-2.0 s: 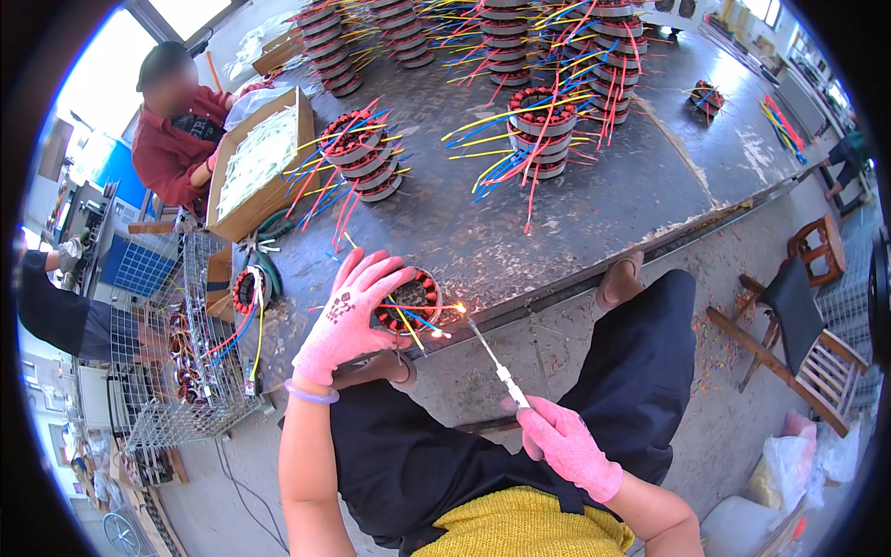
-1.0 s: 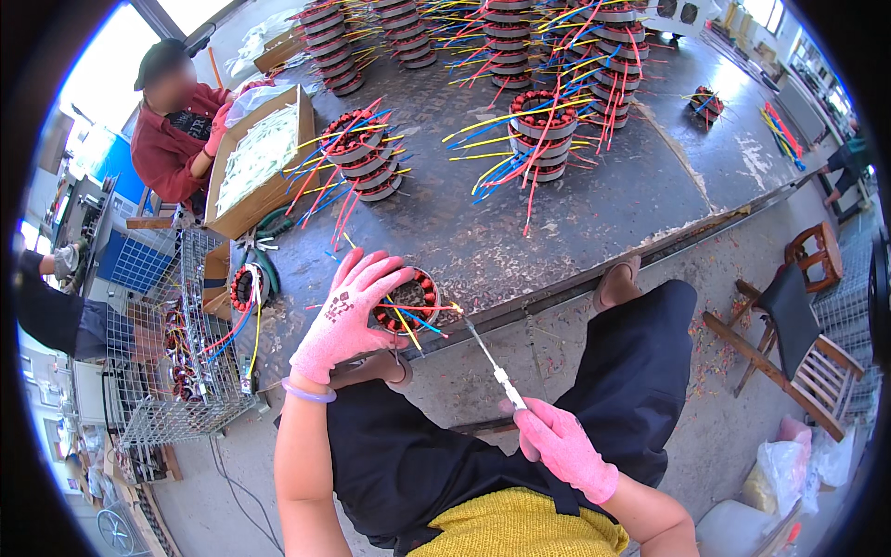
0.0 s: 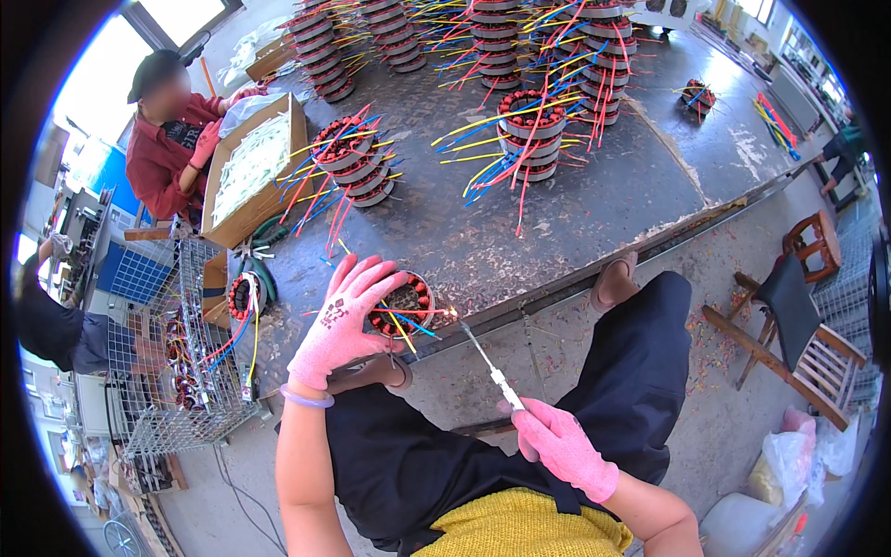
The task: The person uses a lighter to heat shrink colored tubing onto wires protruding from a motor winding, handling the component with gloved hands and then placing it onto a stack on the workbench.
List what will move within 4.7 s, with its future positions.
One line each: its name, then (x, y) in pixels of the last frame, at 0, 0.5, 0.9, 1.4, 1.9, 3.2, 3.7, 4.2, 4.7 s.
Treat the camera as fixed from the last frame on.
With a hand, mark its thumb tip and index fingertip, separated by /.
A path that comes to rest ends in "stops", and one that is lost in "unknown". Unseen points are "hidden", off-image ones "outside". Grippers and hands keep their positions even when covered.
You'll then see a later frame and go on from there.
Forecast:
white-handled gas torch lighter: (501, 382) (501, 382) (502, 381) (501, 381) (501, 381) (555, 356) (568, 345) (569, 347) (589, 345)
motor winding with colored wires: (398, 304) (398, 304) (398, 304) (399, 303) (399, 303) (286, 182) (335, 125) (330, 128) (353, 116)
right hand: (518, 415)/(499, 411) (517, 415)/(499, 411) (517, 415)/(499, 411) (517, 415)/(500, 412) (515, 414)/(499, 411) (567, 394)/(544, 388) (583, 383)/(580, 409) (583, 381)/(579, 406) (600, 383)/(594, 412)

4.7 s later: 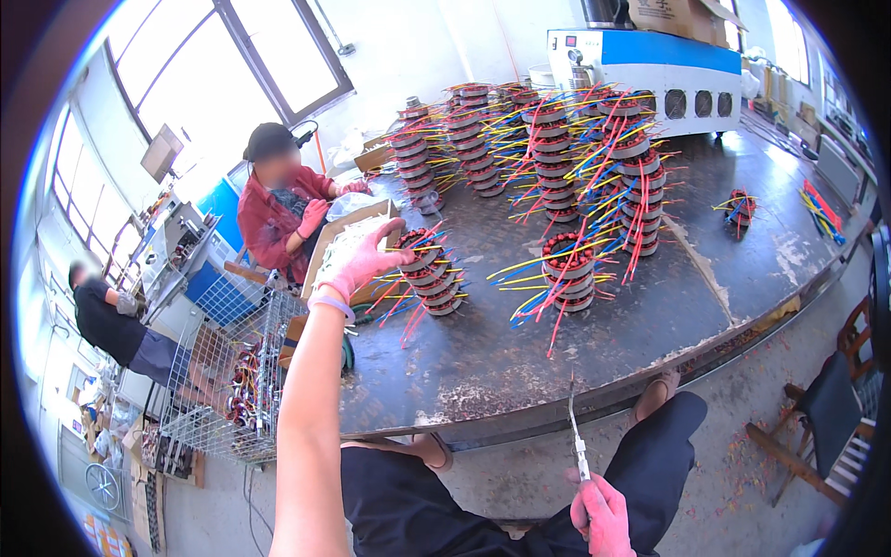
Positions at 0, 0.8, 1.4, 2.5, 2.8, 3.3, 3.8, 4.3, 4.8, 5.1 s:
white-handled gas torch lighter: (581, 451) (583, 453) (586, 452) (582, 455) (586, 455) (612, 450) (584, 462) (519, 479) (507, 478) (505, 480)
motor winding with colored wires: (568, 255) (568, 255) (568, 255) (568, 255) (568, 255) (557, 255) (480, 344) (434, 388) stops
left hand: (407, 263)/(397, 225) (416, 278)/(409, 233) (420, 276)/(410, 233) (417, 274)/(409, 233) (400, 260)/(395, 225) (578, 279)/(544, 220) (490, 385)/(485, 306) (444, 419)/(439, 359) (423, 420)/(427, 361) (436, 420)/(432, 359)
right hand: (584, 483)/(575, 507) (588, 485)/(579, 509) (588, 485)/(577, 503) (589, 486)/(577, 511) (592, 486)/(580, 509) (615, 480)/(602, 505) (590, 494)/(569, 486) (523, 506)/(514, 499) (511, 505)/(505, 500) (508, 506)/(502, 501)

